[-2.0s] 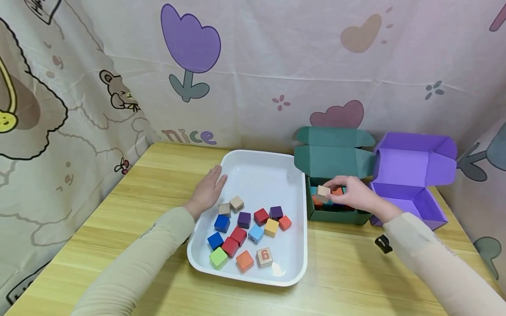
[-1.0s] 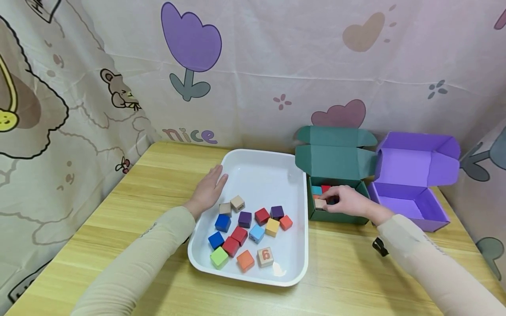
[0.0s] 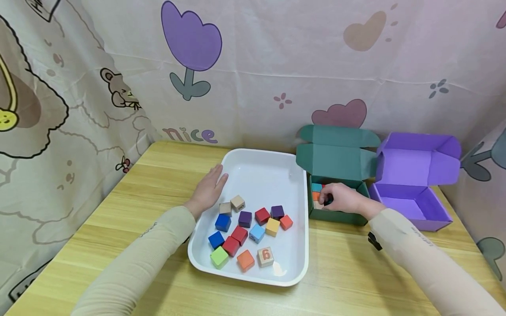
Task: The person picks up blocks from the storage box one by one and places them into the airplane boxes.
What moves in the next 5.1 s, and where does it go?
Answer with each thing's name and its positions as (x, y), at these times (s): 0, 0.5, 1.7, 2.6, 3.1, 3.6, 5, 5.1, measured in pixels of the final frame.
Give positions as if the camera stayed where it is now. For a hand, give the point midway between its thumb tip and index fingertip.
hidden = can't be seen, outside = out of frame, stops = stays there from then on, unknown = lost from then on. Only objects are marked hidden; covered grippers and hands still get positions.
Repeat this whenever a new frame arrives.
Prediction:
plain wooden block: (238, 203) (238, 203) (238, 203) (235, 203) (239, 197) (246, 191) (293, 178) (300, 177)
right hand: (319, 209) (318, 203) (245, 159) (229, 205) (233, 200) (240, 193) (290, 178) (296, 178)

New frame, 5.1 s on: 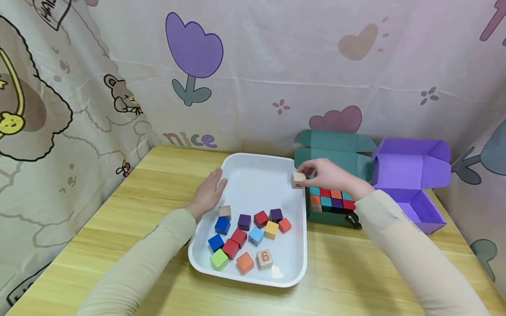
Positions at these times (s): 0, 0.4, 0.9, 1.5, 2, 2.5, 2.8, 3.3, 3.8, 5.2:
plain wooden block: (298, 180) (317, 184) (332, 200) (333, 206) (329, 206) stops
right hand: (295, 181) (314, 186) (329, 202) (330, 209) (327, 211) (327, 212) (327, 212) (324, 213) (322, 200) (269, 211)

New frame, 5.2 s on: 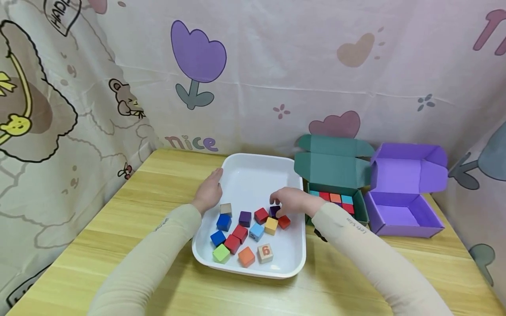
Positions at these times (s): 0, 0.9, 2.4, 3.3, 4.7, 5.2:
dark purple block: (274, 212) (275, 204) (326, 194) (344, 207) (337, 211) (336, 212)
right hand: (268, 213) (269, 206) (322, 196) (339, 208) (333, 212) (283, 165)

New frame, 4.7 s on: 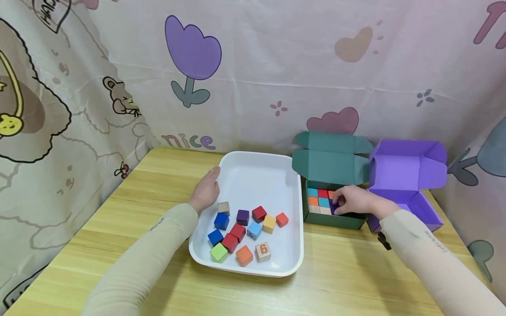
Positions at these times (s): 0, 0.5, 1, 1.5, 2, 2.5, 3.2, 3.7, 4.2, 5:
plain wooden block: (223, 207) (223, 207) (223, 207) (223, 207) (223, 208) (223, 204) (243, 193) (256, 186) (278, 185) (325, 192)
right hand: (331, 210) (281, 163) (222, 186) (219, 205) (219, 211) (218, 207) (238, 195) (253, 188) (276, 187) (324, 195)

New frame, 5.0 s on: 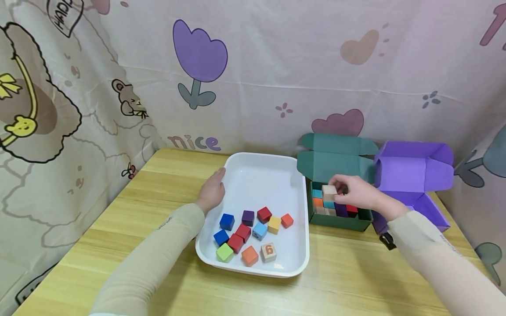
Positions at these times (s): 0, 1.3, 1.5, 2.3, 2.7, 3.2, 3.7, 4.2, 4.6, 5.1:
plain wooden block: (330, 192) (353, 210) (353, 211) (353, 213) stops
right hand: (329, 195) (354, 215) (354, 216) (357, 213) (355, 212) (357, 213) (353, 206) (325, 173) (298, 170) (255, 173)

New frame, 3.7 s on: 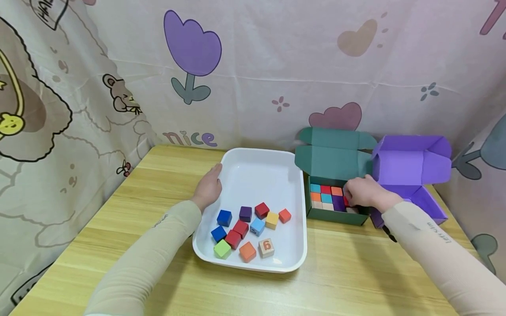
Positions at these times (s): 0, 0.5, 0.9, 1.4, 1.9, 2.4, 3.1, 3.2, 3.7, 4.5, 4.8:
dark blue block: (225, 218) (225, 218) (225, 218) (225, 218) (225, 218) (224, 217) (227, 212) (229, 209) (242, 202) (279, 189) (299, 185)
right hand: (351, 201) (322, 169) (296, 166) (251, 170) (224, 201) (219, 217) (222, 214) (223, 211) (237, 203) (276, 190) (298, 185)

